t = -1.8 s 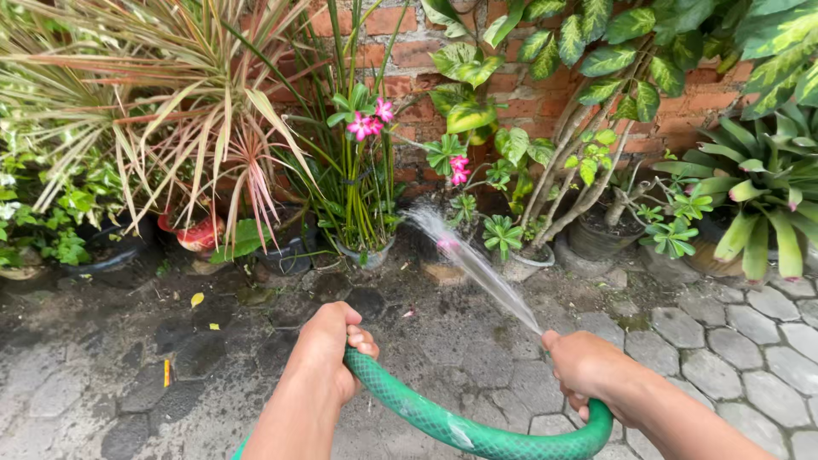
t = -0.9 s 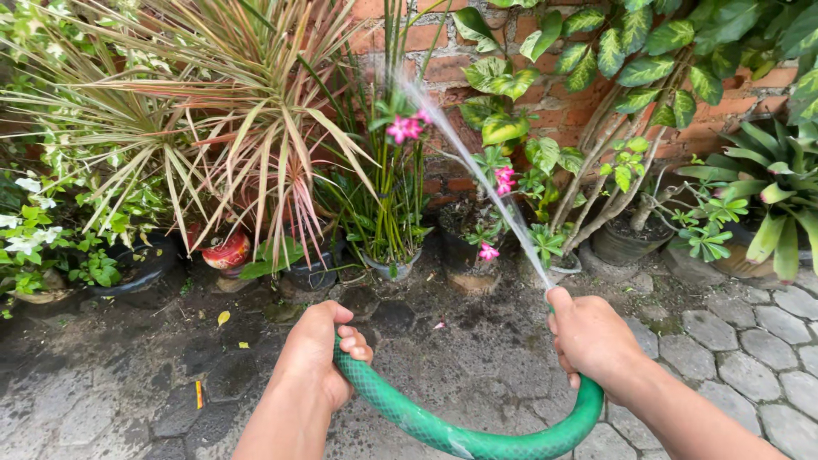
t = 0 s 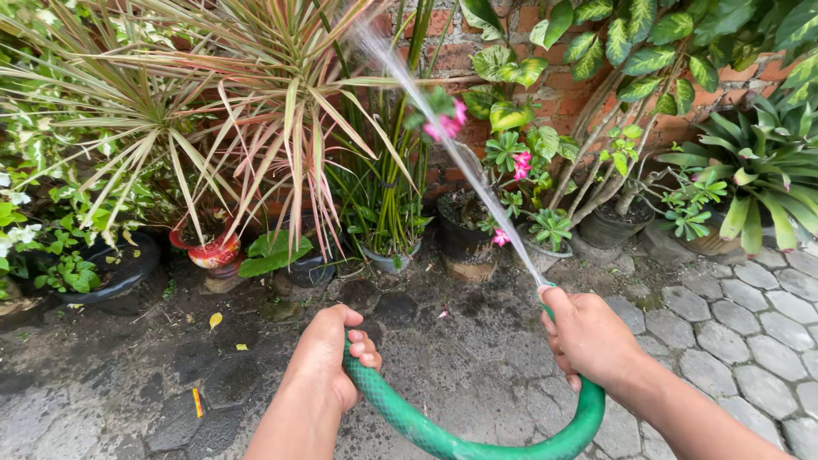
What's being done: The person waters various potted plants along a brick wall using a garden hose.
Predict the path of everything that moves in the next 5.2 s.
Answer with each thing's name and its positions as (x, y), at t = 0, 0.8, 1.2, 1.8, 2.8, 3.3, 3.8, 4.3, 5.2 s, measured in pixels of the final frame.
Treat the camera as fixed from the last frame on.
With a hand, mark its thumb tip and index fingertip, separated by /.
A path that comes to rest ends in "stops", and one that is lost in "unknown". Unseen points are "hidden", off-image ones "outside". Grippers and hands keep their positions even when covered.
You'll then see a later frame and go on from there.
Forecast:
green garden hose: (492, 452) (499, 447) (516, 439) (522, 438) (509, 447) (493, 443) (530, 457) outside outside
left hand: (356, 315)/(347, 324) (360, 321)/(352, 327) (373, 316)/(362, 323) (375, 317)/(365, 325) (375, 325)/(362, 335) (355, 325)/(345, 336) (400, 329)/(390, 340) (404, 334)/(394, 344) (438, 340)/(430, 348)
right hand: (541, 287)/(557, 331) (544, 295)/(565, 341) (576, 286)/(592, 343) (571, 292)/(588, 339) (540, 327)/(571, 365) (541, 320)/(567, 368) (593, 346)/(617, 396) (604, 348)/(624, 400) (666, 367)/(679, 423)

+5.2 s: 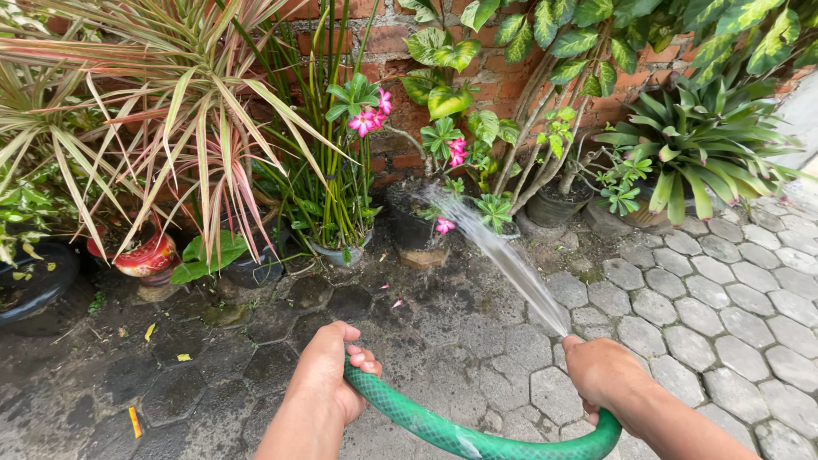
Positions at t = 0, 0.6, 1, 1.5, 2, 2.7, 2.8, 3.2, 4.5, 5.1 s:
green garden hose: (486, 447) (495, 447) (492, 446) (467, 454) (454, 456) outside outside outside outside outside
left hand: (355, 330)/(346, 339) (361, 332)/(355, 338) (360, 329)/(353, 335) (337, 334)/(330, 341) (325, 333)/(316, 341) (355, 334)/(347, 342) (377, 339)/(372, 345) (435, 353)/(424, 364) (498, 383)/(493, 393) (472, 342)/(461, 350)
right hand: (570, 336)/(579, 387) (581, 334)/(590, 388) (579, 334)/(588, 386) (545, 316)/(558, 375) (544, 317)/(553, 375) (585, 362)/(588, 428) (607, 373)/(615, 443) (679, 389)/(690, 454) (743, 429)/outside (721, 387)/(732, 449)

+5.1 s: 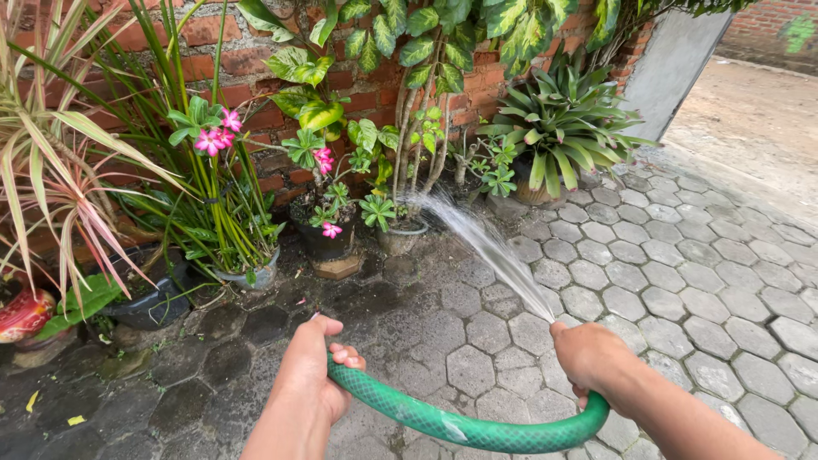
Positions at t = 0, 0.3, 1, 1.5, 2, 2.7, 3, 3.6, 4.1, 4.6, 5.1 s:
green garden hose: (470, 432) (436, 357) (406, 325) (414, 386) (409, 388) (457, 377) (489, 378) (468, 386) (465, 392) (466, 386) (456, 388)
left hand: (339, 327)/(330, 337) (304, 214)/(293, 227) (325, 157)/(312, 164) (367, 238)/(354, 256) (318, 254)/(303, 271) (342, 280)/(336, 288) (369, 288)/(364, 296) (351, 288)/(352, 299) (351, 289)/(349, 303) (351, 284)/(350, 298) (343, 286)/(342, 300)
right hand: (557, 322)/(570, 372) (531, 275)/(534, 321) (517, 244)/(513, 279) (527, 319)/(508, 317) (522, 287)/(512, 316) (530, 266)/(533, 297) (548, 281)/(556, 308) (540, 297)/(548, 329) (542, 309)/(551, 340) (537, 312)/(550, 342) (531, 312)/(541, 345)

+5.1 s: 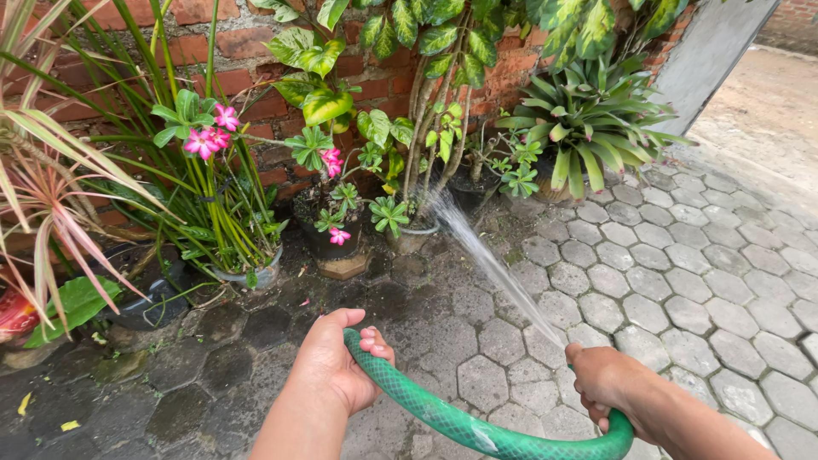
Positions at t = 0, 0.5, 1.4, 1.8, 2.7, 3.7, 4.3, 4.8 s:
green garden hose: (488, 438) (431, 442) (462, 449) outside outside hidden hidden hidden
left hand: (360, 312)/(359, 329) (305, 328)/(303, 345) (295, 327)/(291, 347) (351, 407)/(349, 428) outside unknown
right hand: (571, 346)/(583, 387) (531, 336)/(534, 373) (556, 302)/(557, 341) (704, 357)/(691, 416) outside unknown

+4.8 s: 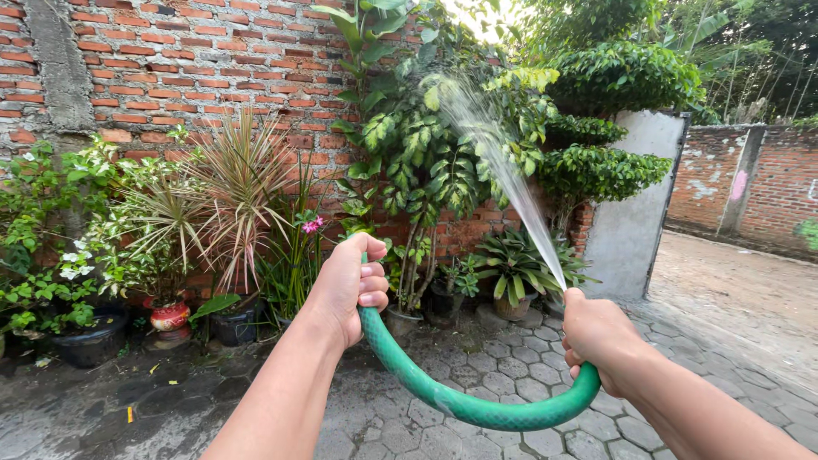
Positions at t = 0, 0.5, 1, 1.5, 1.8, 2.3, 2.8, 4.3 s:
green garden hose: (476, 410) (476, 397) (435, 355) (423, 372) (424, 384) (436, 371) (427, 381) (436, 340)
left hand: (378, 243)/(375, 251) (383, 248)/(381, 258) (369, 236)/(365, 245) (368, 278)/(359, 283) (373, 300)/(364, 305) (369, 305)/(367, 312) (376, 317)/(376, 326) (387, 292)/(384, 297)
right hand: (570, 298)/(565, 328) (576, 281)/(569, 316) (530, 266)/(523, 298) (510, 312)/(506, 338) (500, 334)/(503, 361) (497, 308)/(499, 334) (498, 340)/(508, 364) (485, 317)/(487, 335)

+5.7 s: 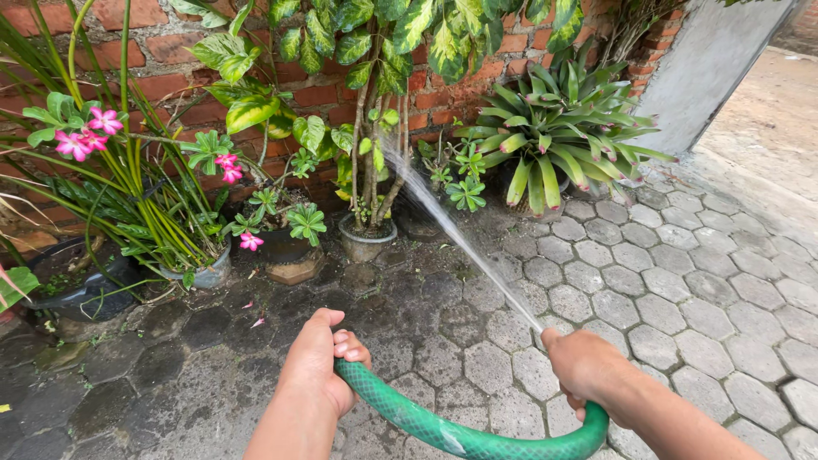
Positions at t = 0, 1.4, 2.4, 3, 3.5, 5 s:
green garden hose: (470, 442) (589, 416) (698, 378) (682, 365) (679, 353) (772, 362)
left hand: (339, 312)/(332, 326) (494, 243)/(487, 254) (586, 245)/(578, 256) (569, 249)/(561, 258) (565, 244)/(557, 255) (638, 263)/(632, 271)
right hand: (548, 331)/(563, 381) (706, 345)/(699, 391) (759, 300)/(771, 346) (757, 297)/(773, 341) (735, 277)/(752, 317) outside

